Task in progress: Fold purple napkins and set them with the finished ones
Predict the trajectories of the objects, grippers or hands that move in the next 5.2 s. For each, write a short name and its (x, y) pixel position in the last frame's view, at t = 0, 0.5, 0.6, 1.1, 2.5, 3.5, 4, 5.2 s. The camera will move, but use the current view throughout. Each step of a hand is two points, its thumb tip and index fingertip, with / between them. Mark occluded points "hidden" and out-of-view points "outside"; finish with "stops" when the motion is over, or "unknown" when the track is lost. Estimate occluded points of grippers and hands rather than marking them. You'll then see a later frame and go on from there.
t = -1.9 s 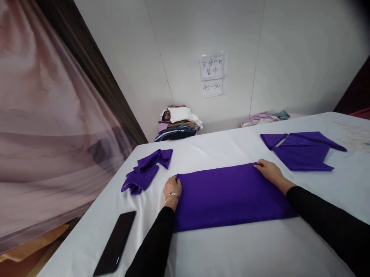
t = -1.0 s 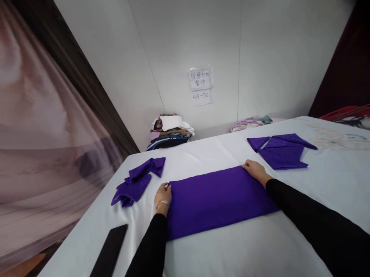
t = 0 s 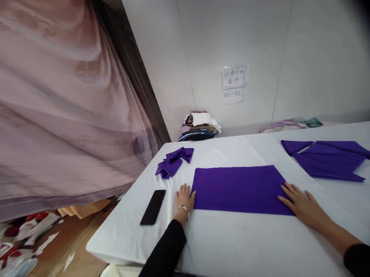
left hand: (195, 191)/(190, 186) (198, 178)/(195, 176) (197, 177)/(195, 176) (195, 176)/(194, 177) (196, 181)/(193, 187) (219, 177)/(214, 170) unknown
right hand: (284, 201)/(277, 193) (288, 204)/(278, 197) (288, 203)/(279, 197) (284, 201)/(279, 193) (280, 199)/(278, 190) (225, 181)/(226, 172) (261, 171)/(267, 164) (261, 190)/(265, 179)

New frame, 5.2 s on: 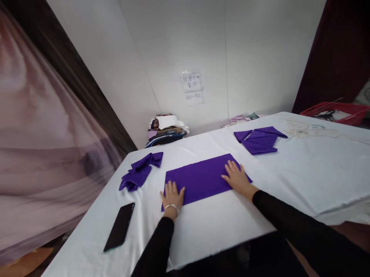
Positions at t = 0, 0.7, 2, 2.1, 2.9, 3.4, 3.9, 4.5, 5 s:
purple napkin: (203, 178) (203, 178) (203, 178) (203, 178) (203, 178) (204, 179) (209, 177) (221, 170) (225, 171)
left hand: (183, 188)/(174, 183) (166, 192)/(158, 188) (194, 171)/(191, 166) (183, 172)/(179, 168) (190, 187)/(185, 181) (170, 193)/(167, 193) (172, 181)/(172, 184) (238, 169)/(237, 168) (224, 190)/(218, 180)
right hand: (222, 175)/(224, 166) (236, 171)/(238, 164) (197, 170)/(197, 164) (208, 165)/(209, 159) (214, 184)/(212, 174) (233, 177)/(232, 167) (223, 185)/(220, 177) (239, 164)/(231, 167) (235, 163)/(229, 163)

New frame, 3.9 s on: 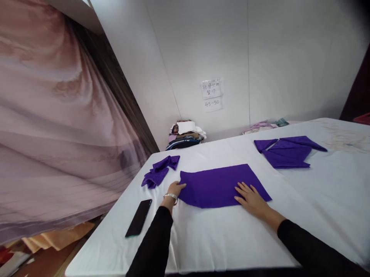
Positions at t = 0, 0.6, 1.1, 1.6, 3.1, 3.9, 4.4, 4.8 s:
purple napkin: (221, 185) (235, 180) stops
left hand: (185, 184)/(185, 186) (254, 182)/(254, 181) (237, 202)/(232, 191) (237, 203)/(231, 190) (232, 204)/(225, 191) (245, 209)/(231, 193) stops
right hand: (236, 197)/(234, 188) (256, 176)/(246, 178) (252, 175)/(245, 174) (254, 175)/(256, 168) (260, 211)/(255, 194) (216, 193)/(211, 186) (208, 173)/(208, 166) (209, 165)/(210, 161)

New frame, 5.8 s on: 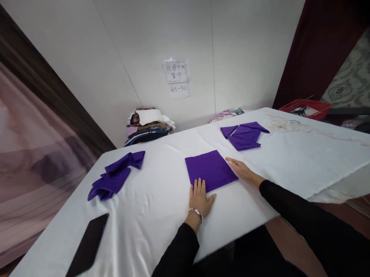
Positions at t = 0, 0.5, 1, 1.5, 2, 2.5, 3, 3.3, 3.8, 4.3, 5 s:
purple napkin: (209, 170) (208, 168) (203, 188) stops
left hand: (214, 194)/(204, 180) (197, 188)/(202, 186) (167, 198)/(172, 188) (191, 217)/(190, 217) (189, 215)/(189, 215) (196, 221)/(196, 209) (185, 202)/(180, 190) (186, 201)/(179, 190) unknown
right hand: (229, 162)/(225, 158) (232, 179)/(221, 176) (208, 227)/(201, 221) (209, 212)/(204, 212) (216, 216)/(211, 223) (221, 224)/(210, 228) (179, 213)/(174, 194) (179, 198)/(176, 185) (192, 167)/(193, 160) (196, 184)/(194, 172) (217, 180)/(214, 168)

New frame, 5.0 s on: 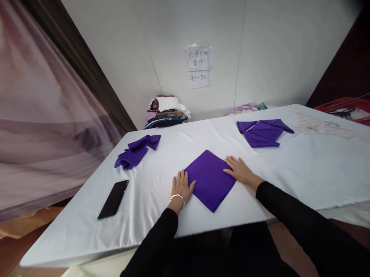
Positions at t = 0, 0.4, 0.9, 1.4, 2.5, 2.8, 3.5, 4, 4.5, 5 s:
left hand: (194, 181)/(186, 172) (215, 187)/(205, 174) (217, 217)/(206, 193) (198, 180)/(188, 171) stops
right hand: (224, 171)/(223, 160) (227, 170)/(227, 160) (228, 171)/(227, 160) (225, 170)/(225, 160) (204, 159)/(205, 152) (200, 172)/(198, 162) (202, 183)/(199, 170) (220, 170)/(221, 160) (221, 182)/(219, 170) (231, 175)/(231, 166)

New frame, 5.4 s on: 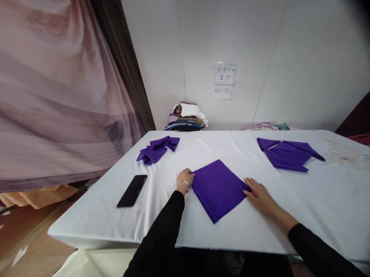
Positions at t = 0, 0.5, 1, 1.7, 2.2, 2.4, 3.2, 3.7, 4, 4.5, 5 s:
purple napkin: (218, 188) (217, 187) (217, 188) (217, 186) (218, 187) (217, 187) (218, 191) (218, 191) (218, 191) (221, 187) (229, 197)
left hand: (194, 174)/(193, 174) (189, 176)/(188, 173) (195, 185)/(184, 176) (197, 190)/(186, 182) (207, 202)/(203, 189) (209, 201)/(209, 198) (206, 201)/(207, 195) (222, 232)/(220, 207) (218, 219)/(226, 215) (200, 206)/(209, 200) (213, 219)/(218, 215)
right hand: (244, 190)/(243, 180) (231, 193)/(229, 183) (227, 202)/(223, 188) (216, 219)/(207, 201) (216, 226)/(211, 204) (219, 222)/(213, 200) (233, 214)/(221, 207) (235, 214)/(222, 210) (237, 210)/(224, 205) (255, 206)/(246, 202) (261, 210)/(253, 208)

